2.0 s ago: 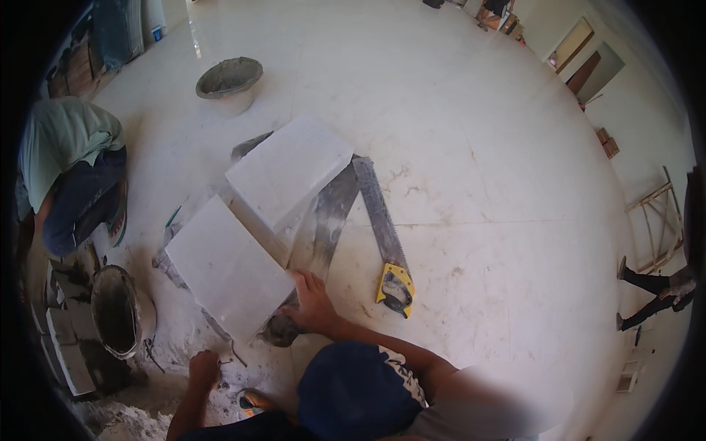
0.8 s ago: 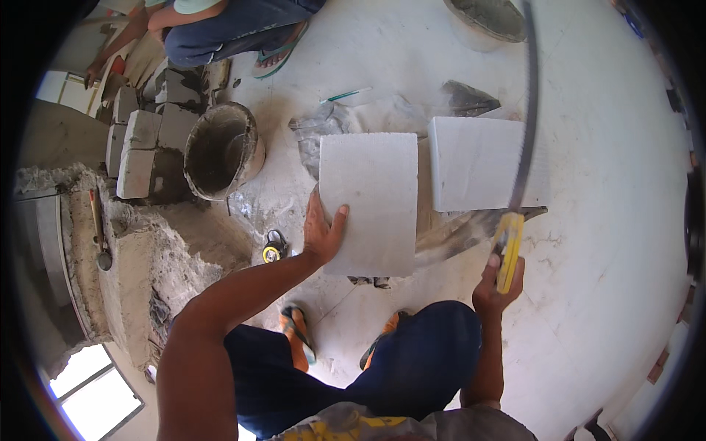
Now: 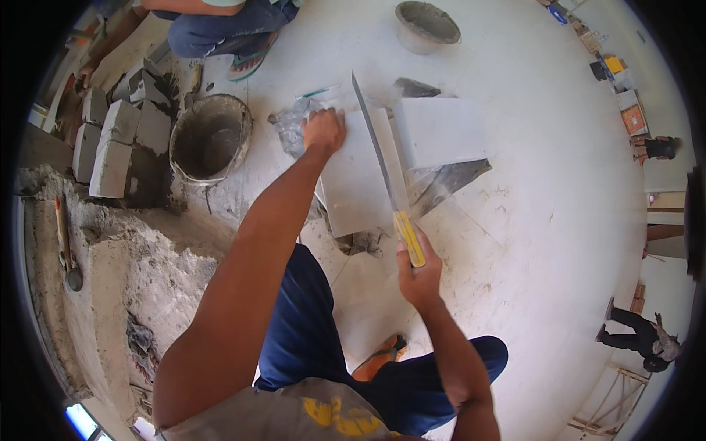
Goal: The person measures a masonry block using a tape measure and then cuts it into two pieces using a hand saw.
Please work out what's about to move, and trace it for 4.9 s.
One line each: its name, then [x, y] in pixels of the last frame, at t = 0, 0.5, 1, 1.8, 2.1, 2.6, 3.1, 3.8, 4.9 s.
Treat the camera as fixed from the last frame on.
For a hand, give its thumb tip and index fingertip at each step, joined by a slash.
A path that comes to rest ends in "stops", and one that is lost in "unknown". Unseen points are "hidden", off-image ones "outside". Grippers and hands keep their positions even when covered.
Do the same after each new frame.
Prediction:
hand saw with yellow handle: [388, 182] [380, 194] [380, 191] [380, 192] [377, 177] [380, 200] [385, 231] [382, 208] [387, 208]
white masonry block: [359, 171] [362, 173] [363, 173] [362, 173] [364, 173] [362, 172] [360, 171] [364, 172] [344, 165]
left hand: [343, 112]/[334, 104] [355, 112]/[335, 119] [356, 111]/[335, 116] [351, 110]/[333, 116] [351, 109]/[336, 116] [348, 108]/[334, 115] [343, 104]/[329, 114] [342, 106]/[333, 115] [339, 109]/[309, 126]
right hand: [400, 245]/[410, 222] [392, 255]/[397, 237] [390, 248]/[395, 232] [391, 247]/[396, 231] [384, 235]/[390, 218] [392, 256]/[394, 243] [398, 285]/[401, 271] [393, 263]/[395, 249] [389, 254]/[394, 244]

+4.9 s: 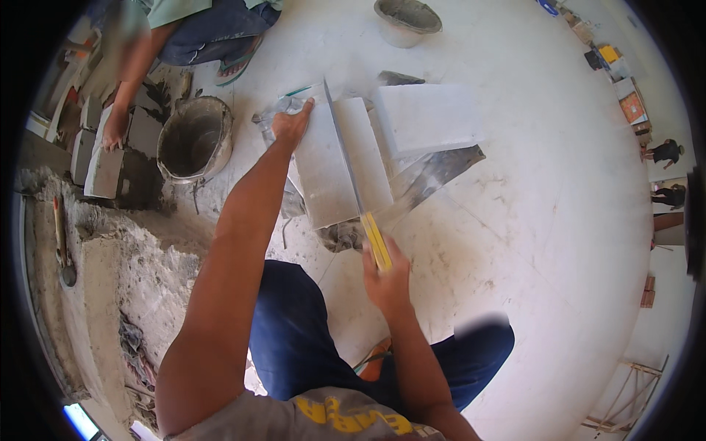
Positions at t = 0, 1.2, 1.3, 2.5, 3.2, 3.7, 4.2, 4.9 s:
hand saw with yellow handle: [354, 187] [382, 181] [377, 181] [383, 172] [396, 227] [395, 196] [381, 144] [397, 248]
white masonry block: [323, 158] [348, 122] [344, 120] [348, 133] [351, 132] [355, 131] [353, 128] [349, 128]
left hand: [314, 101]/[288, 122] [323, 66]/[306, 68] [325, 66]/[308, 69] [337, 81]/[319, 94] [338, 84]/[323, 96] [340, 85]/[327, 99] [342, 81]/[328, 93] [338, 76]/[325, 89]
right hand: [366, 241]/[371, 230] [389, 277]/[403, 251] [387, 279]/[401, 253] [385, 273]/[398, 247] [402, 320]/[415, 292] [404, 301]/[415, 277] [386, 240]/[398, 209] [406, 343]/[418, 313]

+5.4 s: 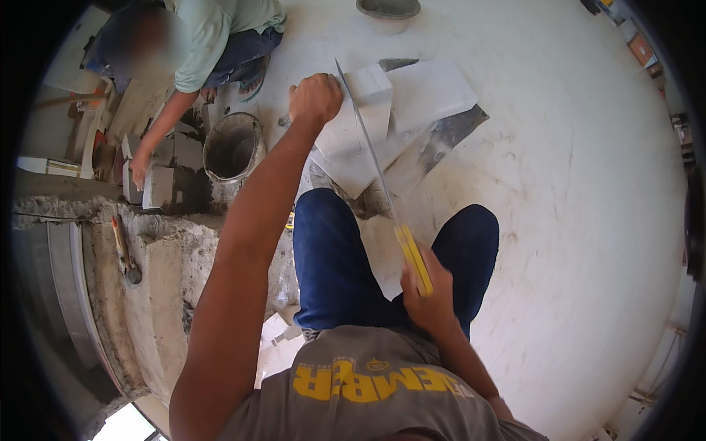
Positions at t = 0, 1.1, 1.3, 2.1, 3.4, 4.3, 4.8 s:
hand saw with yellow handle: [382, 183] [353, 107] [375, 173] [353, 114] [351, 102] stops
white masonry block: [351, 112] [349, 112] [345, 110] stops
left hand: [330, 76]/[324, 88] [332, 81]/[327, 91] [326, 81]/[322, 91] [327, 79]/[322, 89] [360, 71]/[344, 52] stops
right hand: [401, 250]/[406, 227] [371, 151]/[380, 148] [395, 235]/[402, 228] [371, 168]/[381, 165] [367, 155]/[374, 150] [362, 138]/[374, 139] [362, 137]/[374, 138]

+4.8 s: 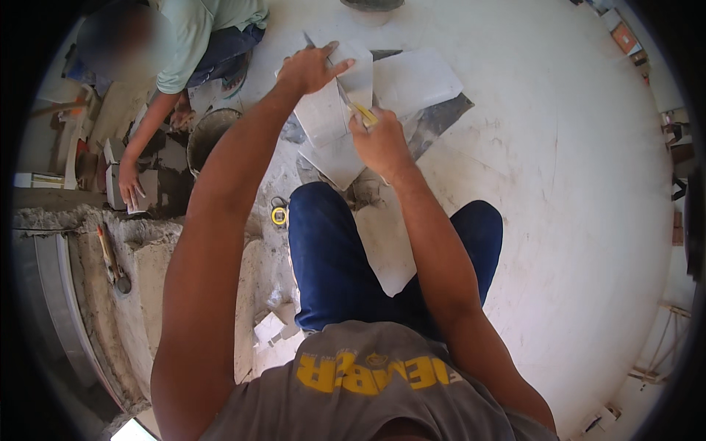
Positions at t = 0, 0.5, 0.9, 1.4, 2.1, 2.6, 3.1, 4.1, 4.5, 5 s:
hand saw with yellow handle: [341, 90] [343, 102] [344, 93] [344, 97] [364, 158] [365, 155] [357, 146] [350, 102] [357, 130] [352, 110]
left hand: [351, 64]/[330, 44] [353, 65]/[333, 44] [359, 67]/[339, 47] [355, 66]/[334, 46] [347, 63]/[326, 43] [340, 53]/[320, 38] [343, 55]/[322, 40] [359, 72]/[338, 49] [353, 65]/[330, 46] [354, 62]/[330, 43]
right hand: [355, 124]/[366, 125] [362, 141]/[369, 140] [361, 126]/[368, 131] [361, 135]/[369, 136] [397, 225]/[396, 221] [394, 217]/[394, 213] [383, 209]/[385, 199] [365, 135]/[374, 135] [373, 171]/[381, 167] [365, 140]/[374, 140]

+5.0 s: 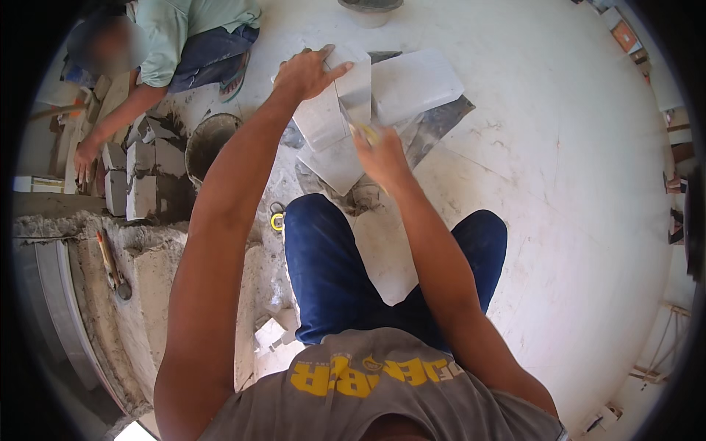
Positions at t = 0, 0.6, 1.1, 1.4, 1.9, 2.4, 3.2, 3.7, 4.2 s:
hand saw with yellow handle: [347, 117] [340, 111] [341, 124] [347, 125] [347, 121] [346, 114] [361, 169] stops
right hand: [361, 147]/[371, 147] [351, 144]/[362, 143] [358, 152]/[366, 149] [361, 162]/[370, 160] [359, 158]/[369, 156] [354, 141]/[363, 143] [384, 224]/[392, 211] [384, 213]/[388, 205] [379, 216]/[385, 204]

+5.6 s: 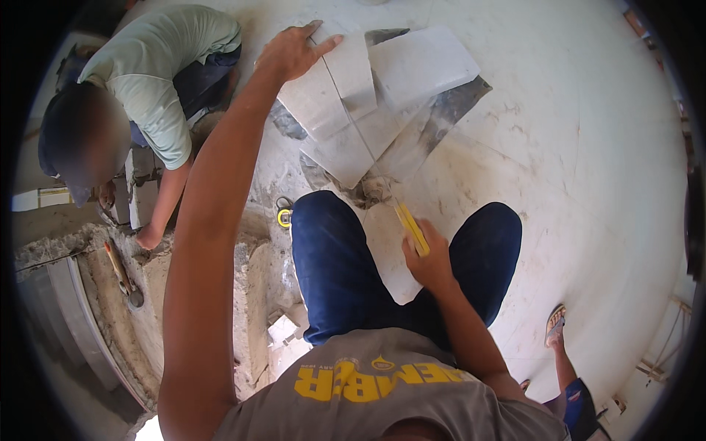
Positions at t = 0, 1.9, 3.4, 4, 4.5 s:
hand saw with yellow handle: [376, 163] [380, 173] [373, 160] [398, 200] [476, 140]
left hand: [342, 44]/[317, 27] [334, 46]/[309, 23] [340, 52]/[317, 29] [339, 43]/[316, 22] [347, 59]/[322, 31]
right hand: [396, 220]/[401, 207] [399, 234]/[406, 226] [392, 202]/[397, 196] [427, 269]/[432, 256] [439, 194]/[457, 176]

